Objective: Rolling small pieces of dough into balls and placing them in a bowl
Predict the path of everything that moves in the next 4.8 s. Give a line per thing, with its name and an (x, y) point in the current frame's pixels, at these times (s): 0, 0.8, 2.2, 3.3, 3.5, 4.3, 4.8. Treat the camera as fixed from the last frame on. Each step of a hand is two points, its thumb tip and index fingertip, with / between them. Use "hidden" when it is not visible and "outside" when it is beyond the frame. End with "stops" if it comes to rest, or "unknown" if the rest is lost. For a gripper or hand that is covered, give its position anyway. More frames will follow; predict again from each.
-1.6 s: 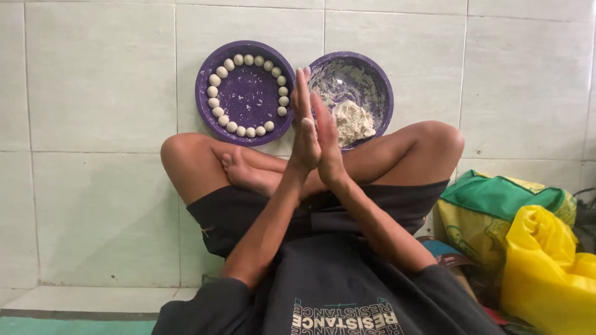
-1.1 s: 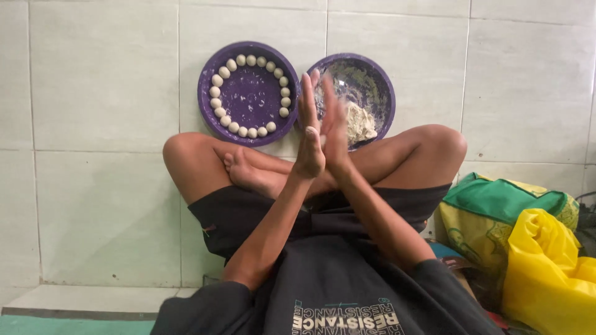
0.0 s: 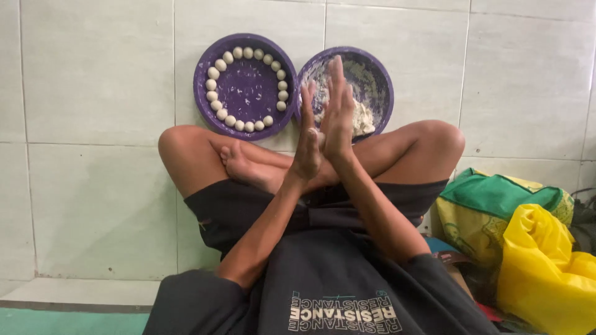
small white dough ball: (320, 138) (315, 126) (283, 110) hidden hidden (275, 121) (275, 121)
left hand: (314, 133)/(308, 86) (298, 113)/(299, 71) (271, 124)/(272, 120) (298, 121)/(286, 120) (302, 124)/(294, 116) (334, 113)/(334, 114) (332, 122)/(333, 117)
right hand: (347, 94)/(337, 62) (333, 104)/(318, 81) (282, 113)/(279, 113) (302, 127)/(307, 121) (315, 122)/(314, 119) (338, 116)/(344, 120) (341, 117)/(342, 112)

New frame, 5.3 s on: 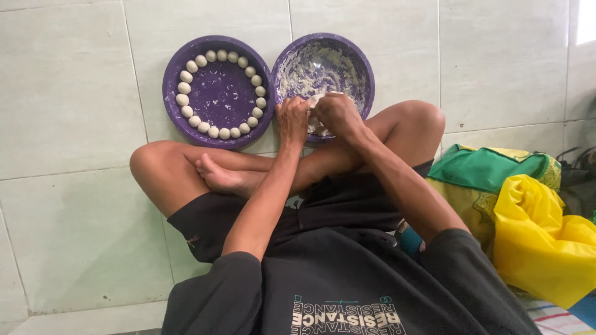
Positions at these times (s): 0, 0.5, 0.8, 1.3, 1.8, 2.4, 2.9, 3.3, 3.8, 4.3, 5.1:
small white dough ball: hidden hidden (327, 97) (316, 97) (313, 101) (298, 96) (298, 106) (290, 115) (298, 127) (283, 121) (289, 125)
left hand: (309, 111)/(310, 108) (308, 111)/(308, 108) (308, 114)/(310, 106) (303, 115)/(300, 103) (286, 108)/(289, 97) (296, 97)/(288, 73) (287, 89)/(283, 60) (281, 97)/(275, 67) (291, 113)/(282, 74) (278, 112)/(267, 80) (276, 110)/(270, 68)
right hand: (319, 111)/(319, 112) (315, 107)/(316, 106) (325, 89)/(327, 86) (315, 92)/(315, 90) (311, 84)/(312, 97) (299, 84)/(293, 65) unknown

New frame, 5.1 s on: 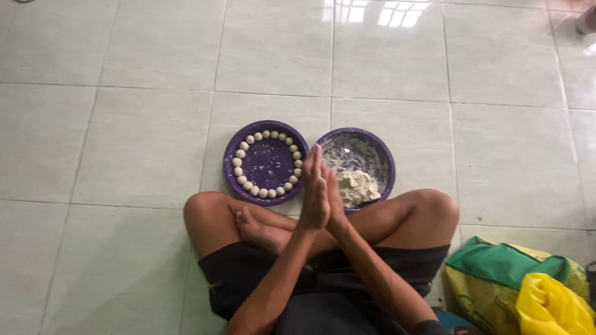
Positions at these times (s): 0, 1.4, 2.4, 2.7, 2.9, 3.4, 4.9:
left hand: (320, 180)/(318, 149) (322, 183)/(318, 152) (312, 185)/(304, 155) (316, 185)/(307, 155) (313, 180)/(305, 150) (323, 188)/(320, 152) (322, 188)/(315, 156)

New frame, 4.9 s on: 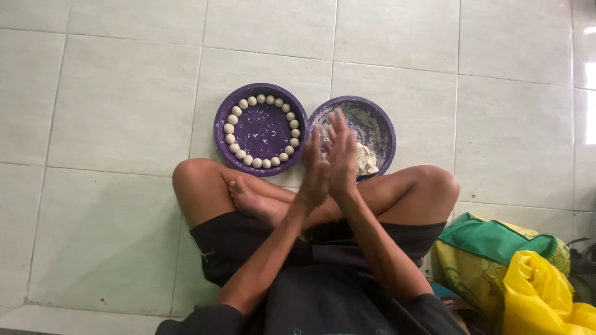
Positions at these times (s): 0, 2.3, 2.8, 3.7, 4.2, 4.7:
small white dough ball: (327, 160) (325, 173) (329, 174) (319, 168) (333, 172) (325, 168)
left hand: (323, 161)/(317, 126) (317, 167)/(309, 136) (321, 163)/(318, 128) (312, 155)/(306, 118) (330, 169)/(323, 131) (320, 161)/(314, 127)

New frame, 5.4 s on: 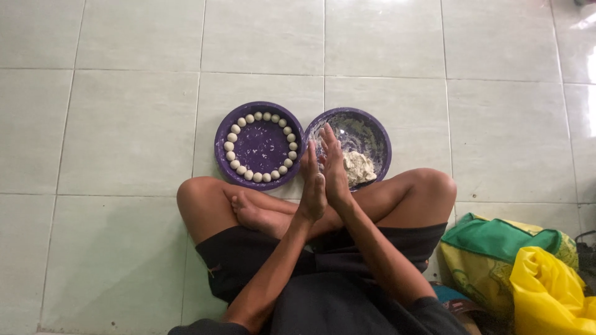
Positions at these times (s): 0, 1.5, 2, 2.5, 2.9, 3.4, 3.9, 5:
small white dough ball: (322, 168) (317, 172) (326, 178) (323, 179) (331, 179) (322, 174) (332, 175) (325, 175)
left hand: (320, 177)/(311, 142) (332, 179)/(314, 150) (316, 177)/(304, 144) (318, 174)/(311, 142) (330, 180)/(318, 148) (321, 172)/(308, 143) (326, 174)/(319, 140) (312, 163)/(309, 132)
right hand: (341, 145)/(328, 125) (337, 154)/(315, 133) (334, 151)/(322, 130) (346, 151)/(333, 131) (350, 146)/(334, 126) (335, 158)/(319, 138) (339, 157)/(322, 135) (332, 153)/(316, 143)

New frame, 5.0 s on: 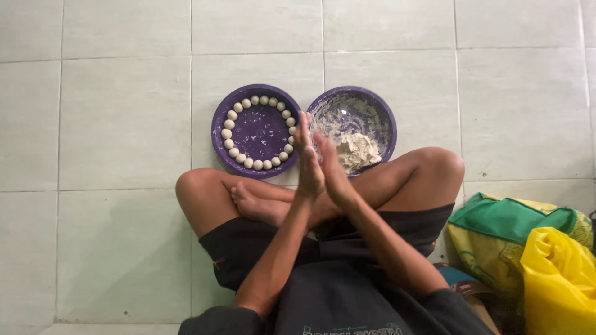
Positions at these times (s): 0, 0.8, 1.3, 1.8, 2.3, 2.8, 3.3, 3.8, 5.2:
small white dough ball: (320, 161) (309, 144) (275, 144) (233, 130) stops
small piece of dough: hidden hidden hidden hidden hidden hidden (341, 143) (357, 132) (337, 141)
left hand: (307, 148)/(303, 115) (310, 157)/(307, 138) (251, 139)/(254, 130) (225, 137)/(231, 129) (237, 130)/(243, 120) (338, 156)/(338, 134) (333, 152)/(336, 147) (330, 149)/(335, 136) (336, 148)/(339, 137)
right hand: (328, 138)/(311, 127) (307, 142)/(310, 133) (276, 141)/(279, 137) (238, 131)/(240, 126) (255, 130)/(252, 121) (347, 151)/(343, 139) (343, 148)/(344, 152) (364, 120)/(359, 124) (337, 149)/(336, 152)

